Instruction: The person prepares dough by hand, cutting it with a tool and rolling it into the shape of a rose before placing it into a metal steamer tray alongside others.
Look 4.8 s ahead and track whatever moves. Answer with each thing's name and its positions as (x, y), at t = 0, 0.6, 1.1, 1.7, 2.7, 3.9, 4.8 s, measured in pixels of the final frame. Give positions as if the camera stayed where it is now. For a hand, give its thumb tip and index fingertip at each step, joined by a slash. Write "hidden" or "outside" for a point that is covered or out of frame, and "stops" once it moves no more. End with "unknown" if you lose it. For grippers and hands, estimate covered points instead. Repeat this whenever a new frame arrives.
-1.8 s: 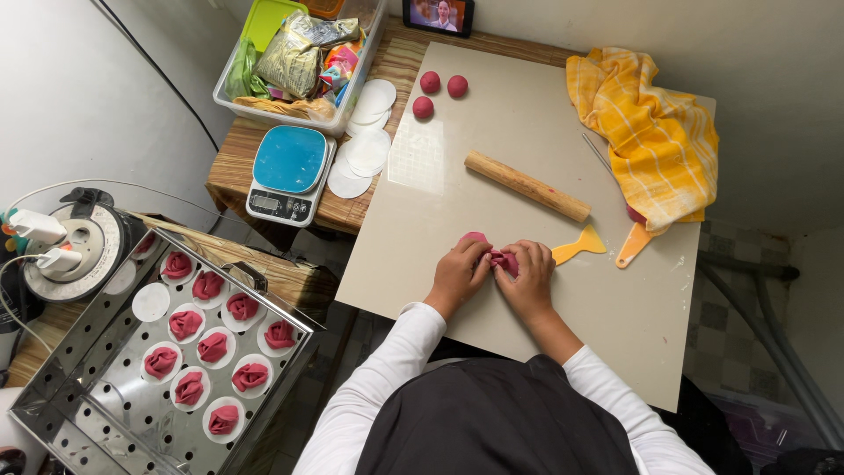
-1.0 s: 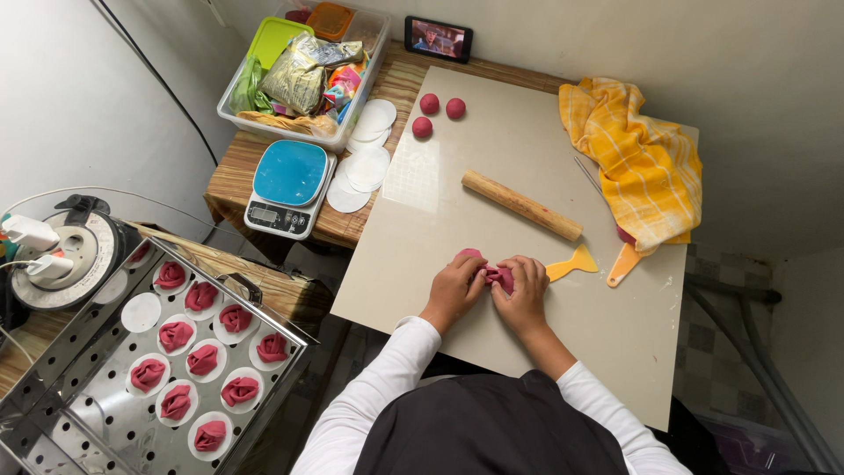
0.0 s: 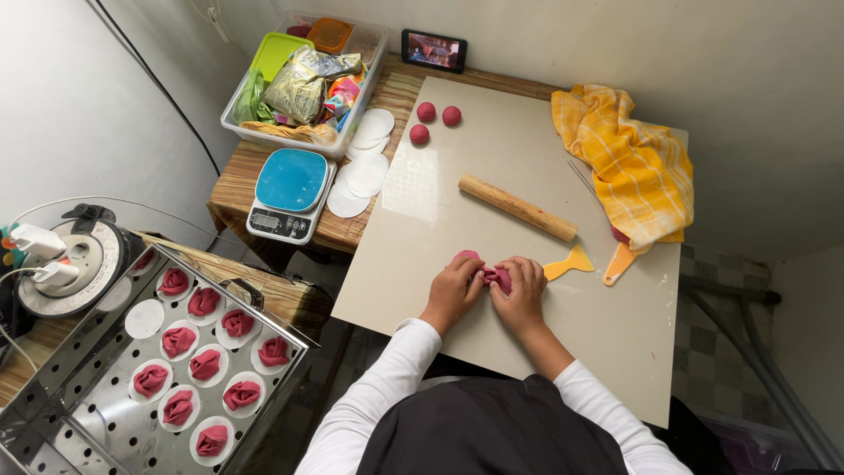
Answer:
left hand: (481, 273)/(483, 265) (479, 275)/(482, 265) (474, 275)/(476, 264) (474, 277)/(476, 267) (466, 272)/(471, 263) (502, 266)/(510, 256) (486, 259)/(493, 261)
right hand: (492, 285)/(497, 270) (498, 283)/(502, 270) (503, 281)/(509, 269) (505, 278)/(511, 271) (515, 272)/(516, 265) (505, 276)/(516, 266) (502, 278)/(508, 268)

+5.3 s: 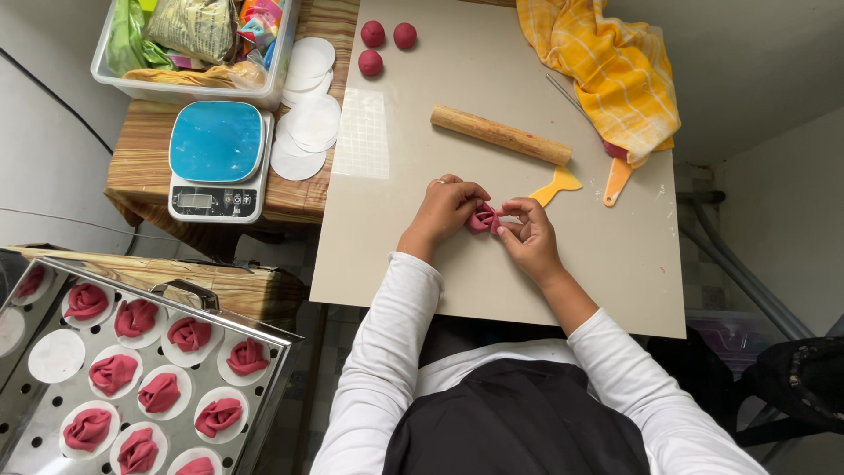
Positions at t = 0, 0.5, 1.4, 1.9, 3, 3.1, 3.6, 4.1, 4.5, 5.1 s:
yellow plastic dough scraper: (555, 186) (555, 186) (555, 186) (555, 186) (532, 153) stops
wooden rolling pin: (501, 136) (501, 136) (501, 136) (501, 136) (505, 115) (513, 93) stops
left hand: (479, 200)/(485, 202) (479, 204)/(486, 196) (468, 211)/(485, 195) (442, 189)/(445, 187) (463, 192)/(462, 182) (464, 188)/(464, 179) (467, 202)/(464, 201) (476, 201)/(470, 197) (470, 199)/(470, 194) (476, 206)/(468, 195)
right hand: (498, 229)/(509, 205) (493, 222)/(504, 201) (500, 224)/(503, 202) (504, 224)/(504, 201) (462, 192)/(466, 200) (464, 195)/(470, 200) (471, 187)/(470, 196) stops

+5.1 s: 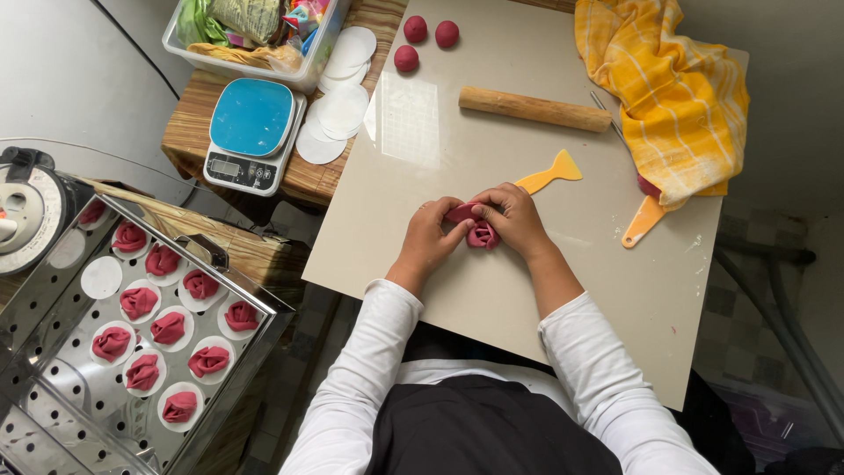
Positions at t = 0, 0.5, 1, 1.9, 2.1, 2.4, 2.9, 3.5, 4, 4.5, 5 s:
left hand: (470, 222)/(465, 209) (462, 222)/(463, 212) (462, 219)/(463, 208) (464, 217)/(464, 212) (467, 215)/(462, 215) (458, 210)/(457, 220) (453, 204)/(462, 208) (463, 230)/(461, 226) (462, 234)/(464, 227) (465, 237)/(468, 224) (462, 240)/(467, 216)
right hand: (471, 207)/(471, 203) (469, 208)/(471, 206) (470, 207)/(472, 205) (470, 207)/(473, 204) (471, 206)/(472, 204) (471, 207)/(473, 205) (473, 207)/(475, 202) (473, 216)/(475, 210) (488, 221)/(483, 212) stops

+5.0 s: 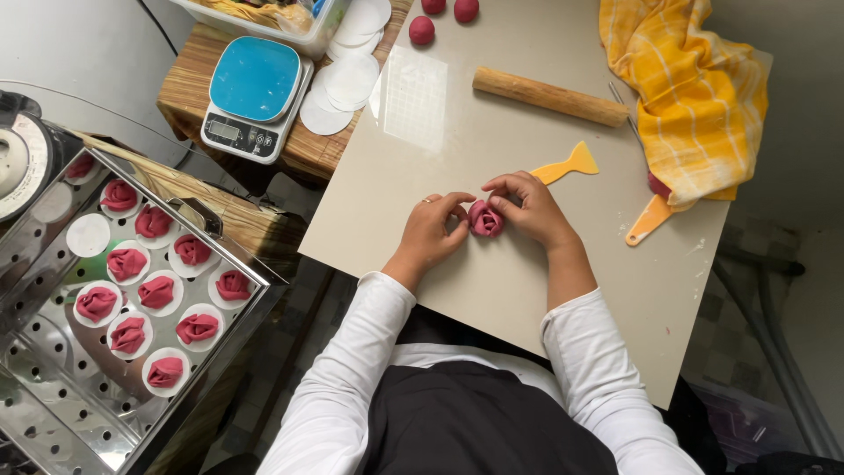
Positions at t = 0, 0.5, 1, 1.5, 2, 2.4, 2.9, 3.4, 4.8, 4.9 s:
pink dough rose: (485, 219) (486, 219) (487, 218) (489, 219) (487, 219) (488, 222) (488, 221) (488, 223) (485, 189) (488, 185)
left hand: (466, 224)/(474, 201) (469, 226)/(476, 200) (467, 225)/(476, 198) (475, 225)/(478, 197) (494, 244)/(479, 194) (494, 243)/(488, 202) (494, 245)/(484, 202) (490, 243)/(484, 211) (391, 105)/(358, 87) (384, 95)/(345, 89)
right hand: (490, 202)/(484, 189) (490, 201)/(486, 191) (491, 199)/(487, 193) (501, 183)/(497, 180) (512, 171)/(508, 170) (512, 169)/(506, 170) (512, 169)/(506, 170) (509, 170)/(505, 169) (508, 172)/(484, 168) (510, 168)/(486, 165)

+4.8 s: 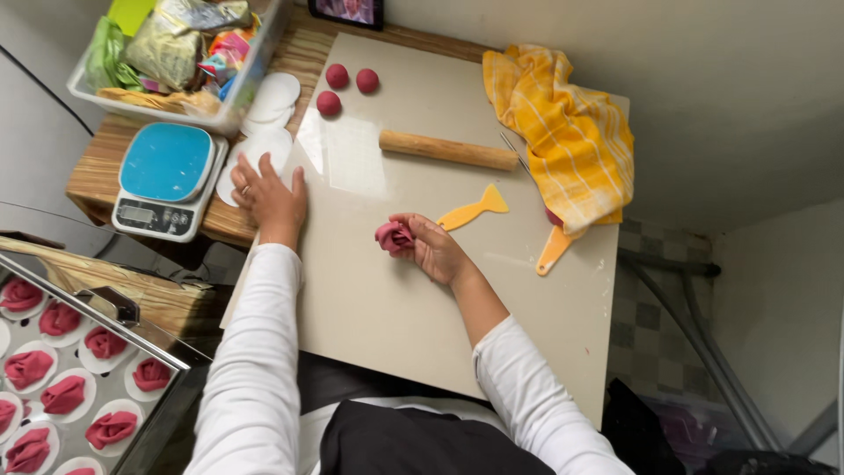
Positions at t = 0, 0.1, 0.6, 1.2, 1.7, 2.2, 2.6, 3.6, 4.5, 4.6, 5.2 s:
pink dough rose: (394, 237) (395, 236) (396, 235) (397, 232) (396, 231) (407, 218) (411, 217) (412, 213) stops
round white paper liner: (237, 186) (237, 186) (239, 181) (249, 171) (230, 158) (384, 211) (394, 219) (398, 217) stops
left hand: (300, 170)/(267, 157) (293, 162)/(255, 159) (307, 161)/(265, 162) (257, 167)/(236, 157) (227, 175)/(211, 164) (365, 219)/(367, 198) (375, 206)/(384, 192) stops
right hand: (411, 220)/(391, 219) (413, 217)/(393, 216) (417, 213)/(394, 212) (415, 213)/(394, 211) (419, 211)/(396, 208) (422, 218)/(410, 192) (411, 224)/(407, 195) (407, 209)/(411, 196) (413, 205)/(407, 189) stops

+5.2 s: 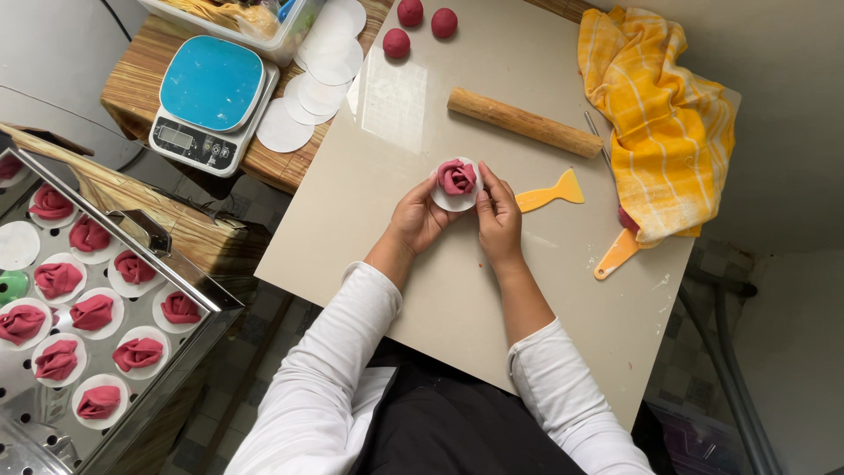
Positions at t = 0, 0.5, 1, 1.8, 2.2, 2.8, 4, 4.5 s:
pink dough rose: (456, 178) (447, 174) (284, 219) (54, 253) (75, 253) (94, 262) stops
round white paper liner: (456, 186) (448, 183) (286, 228) (55, 259) (77, 258) (93, 268) stops
left hand: (436, 171)/(456, 163) (411, 179)/(430, 171) (194, 277)/(215, 255) outside outside outside outside outside
right hand: (482, 191)/(482, 163) (484, 194)/(488, 170) (493, 205)/(490, 193) (458, 223)/(455, 208) unknown

